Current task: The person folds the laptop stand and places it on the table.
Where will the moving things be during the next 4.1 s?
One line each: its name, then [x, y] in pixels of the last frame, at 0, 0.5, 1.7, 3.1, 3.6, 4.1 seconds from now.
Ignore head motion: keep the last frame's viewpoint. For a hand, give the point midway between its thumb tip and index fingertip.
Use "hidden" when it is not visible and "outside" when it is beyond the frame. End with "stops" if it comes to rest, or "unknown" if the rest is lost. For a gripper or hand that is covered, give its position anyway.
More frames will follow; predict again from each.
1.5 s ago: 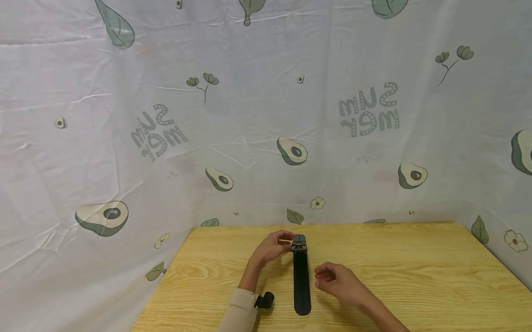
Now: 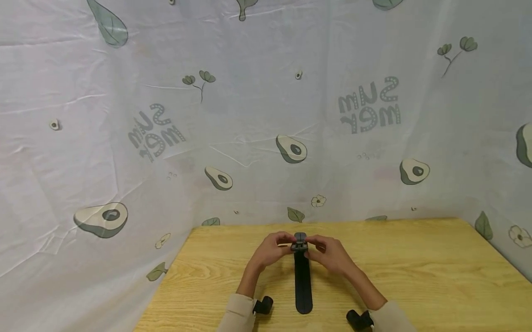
left hand: [290, 244] [291, 245] [291, 248] [291, 257] [291, 261] [292, 265]
right hand: [298, 245] [298, 245] [298, 248] [299, 254] [300, 257] [300, 264]

